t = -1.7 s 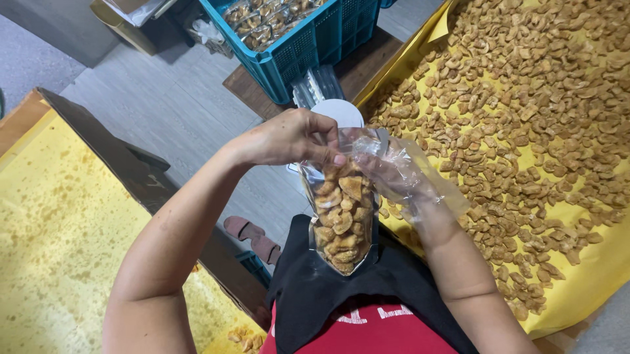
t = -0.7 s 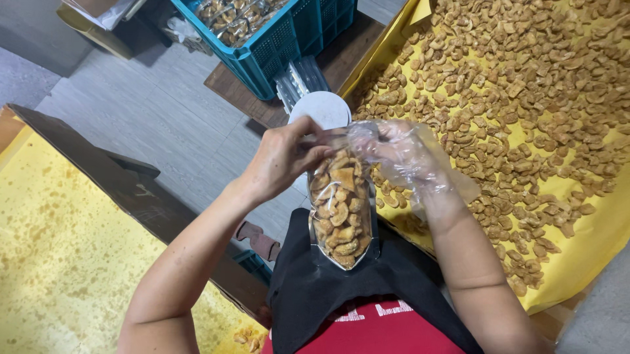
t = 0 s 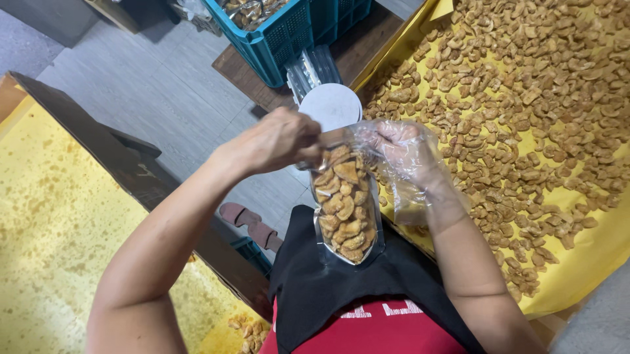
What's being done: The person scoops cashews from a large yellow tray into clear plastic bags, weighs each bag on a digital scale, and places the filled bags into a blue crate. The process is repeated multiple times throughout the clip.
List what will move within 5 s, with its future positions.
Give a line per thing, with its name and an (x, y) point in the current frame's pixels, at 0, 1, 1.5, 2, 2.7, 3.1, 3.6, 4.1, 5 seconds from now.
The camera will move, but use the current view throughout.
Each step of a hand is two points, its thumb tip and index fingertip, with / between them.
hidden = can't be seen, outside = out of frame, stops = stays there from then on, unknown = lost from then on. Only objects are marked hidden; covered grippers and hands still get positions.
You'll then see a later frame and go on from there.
clear plastic pouch: (344, 198) (331, 210) (218, 4) outside hidden hidden hidden hidden hidden
blue plastic crate: (285, 26) (285, 26) (285, 26) (285, 26) (285, 26) (247, 29) (233, 47) (218, 27) (248, 130)
left hand: (316, 149)/(310, 148) (281, 173)/(278, 162) outside outside (237, 19)/(245, 18) (211, 101)/(213, 109) (191, 132)/(191, 140) (240, 125)/(233, 131) (277, 104)/(274, 110)
right hand: (374, 133)/(360, 131) (344, 158)/(340, 157) (289, 38)/(288, 32) (302, 74)/(309, 80) (283, 54)/(299, 54) (292, 51)/(310, 55) (272, 77)/(298, 77) (281, 60)/(295, 64) (333, 72)/(331, 73)

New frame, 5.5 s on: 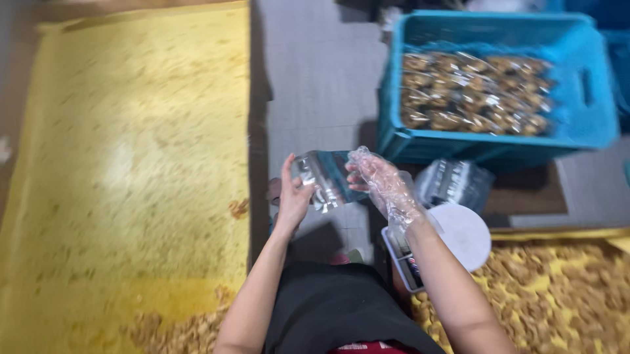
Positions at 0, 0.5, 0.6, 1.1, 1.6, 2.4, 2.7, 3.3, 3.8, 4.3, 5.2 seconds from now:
clear plastic pouch: (327, 179) (191, 329) (190, 349) outside outside outside outside outside outside outside outside
left hand: (311, 188)/(303, 164) (203, 324)/(201, 321) (198, 342)/(197, 340) outside outside outside outside outside outside outside outside
right hand: (364, 162)/(354, 156) (203, 279)/(191, 270) (189, 312)/(180, 298) outside outside outside outside outside/(160, 352) outside outside outside

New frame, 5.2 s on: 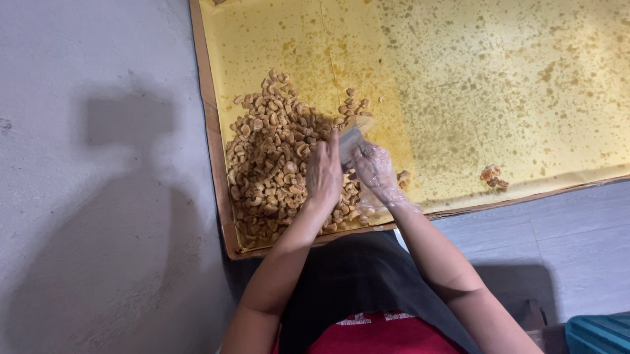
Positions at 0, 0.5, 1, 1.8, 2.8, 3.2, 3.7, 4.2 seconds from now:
clear plastic pouch: (350, 142) (342, 155) (351, 142) (368, 144) (255, 142) (251, 124) (259, 126) (306, 137)
left hand: (328, 158)/(331, 128) (292, 160)/(282, 134) (296, 137)/(292, 124) (301, 137)/(307, 142) (241, 163)/(245, 145) (240, 148)/(243, 135) (247, 146)/(249, 110) (310, 146)/(308, 116)
right hand: (354, 149)/(352, 142) (366, 162)/(364, 156) (394, 153)/(390, 150) (429, 148)/(428, 137) (302, 101)/(298, 91) (284, 122)/(280, 120) (301, 142)/(309, 152) (367, 85)/(337, 91)

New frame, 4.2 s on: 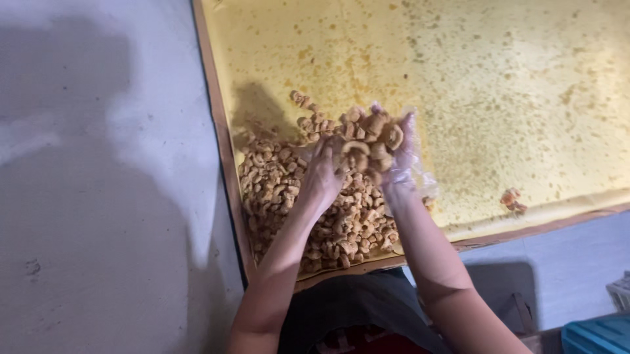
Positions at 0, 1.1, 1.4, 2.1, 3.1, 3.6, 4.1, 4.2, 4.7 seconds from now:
clear plastic pouch: (330, 157) (363, 191) (351, 186) (332, 183) (385, 208) (338, 180) (323, 156) (325, 156) (347, 186)
left hand: (333, 167)/(334, 134) (354, 194)/(360, 164) (340, 194)/(347, 165) (322, 201)/(327, 161) (375, 213)/(380, 182) (329, 192)/(338, 153) (310, 172)/(317, 140) (311, 171)/(317, 136) (340, 200)/(347, 163)
right hand: (413, 114)/(375, 114) (447, 177)/(443, 173) (421, 202)/(418, 201) (408, 187)/(381, 180) (499, 209)/(489, 192) (409, 146)/(405, 144) (349, 139)/(353, 132) (340, 163)/(343, 155) (407, 172)/(395, 167)

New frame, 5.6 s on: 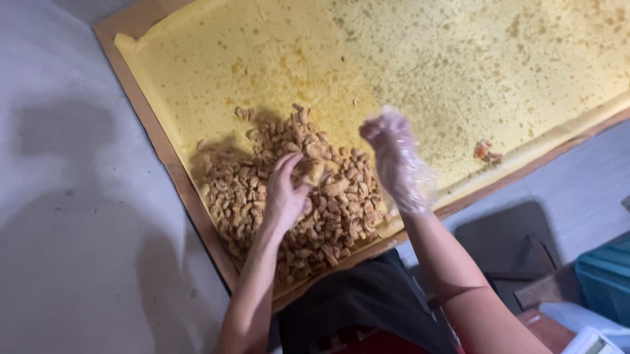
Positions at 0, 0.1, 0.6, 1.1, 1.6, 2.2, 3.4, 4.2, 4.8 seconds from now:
clear plastic pouch: (315, 174) (297, 189) (274, 188) (265, 181) (277, 164) (253, 178) (315, 180) (329, 199) (325, 196)
left hand: (309, 185)/(300, 156) (296, 195)/(288, 163) (261, 201)/(257, 171) (252, 195)/(250, 164) (262, 173)/(259, 147) (236, 188)/(228, 176) (309, 201)/(304, 170) (325, 204)/(320, 172) (315, 205)/(317, 178)
right hand: (390, 131)/(383, 133) (367, 124)/(363, 125) (313, 105)/(312, 97) (355, 127)/(357, 122) (496, 144)/(504, 145) (290, 36)/(299, 17) (354, 177)/(348, 157) (400, 172)/(398, 162) (385, 211)/(383, 198)

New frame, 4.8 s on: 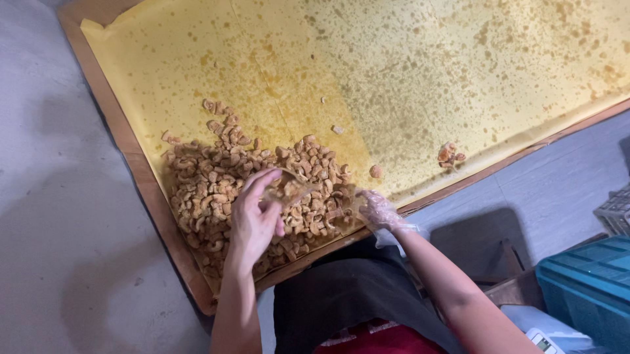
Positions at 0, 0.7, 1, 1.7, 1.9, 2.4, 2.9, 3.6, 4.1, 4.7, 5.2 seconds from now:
clear plastic pouch: (289, 191) (464, 221) outside outside outside outside outside outside outside outside outside
left hand: (278, 200)/(279, 172) (451, 223)/(478, 208) outside outside outside outside outside outside outside outside outside
right hand: (361, 210)/(358, 197) (465, 241)/(468, 229) outside outside outside outside outside outside outside outside outside

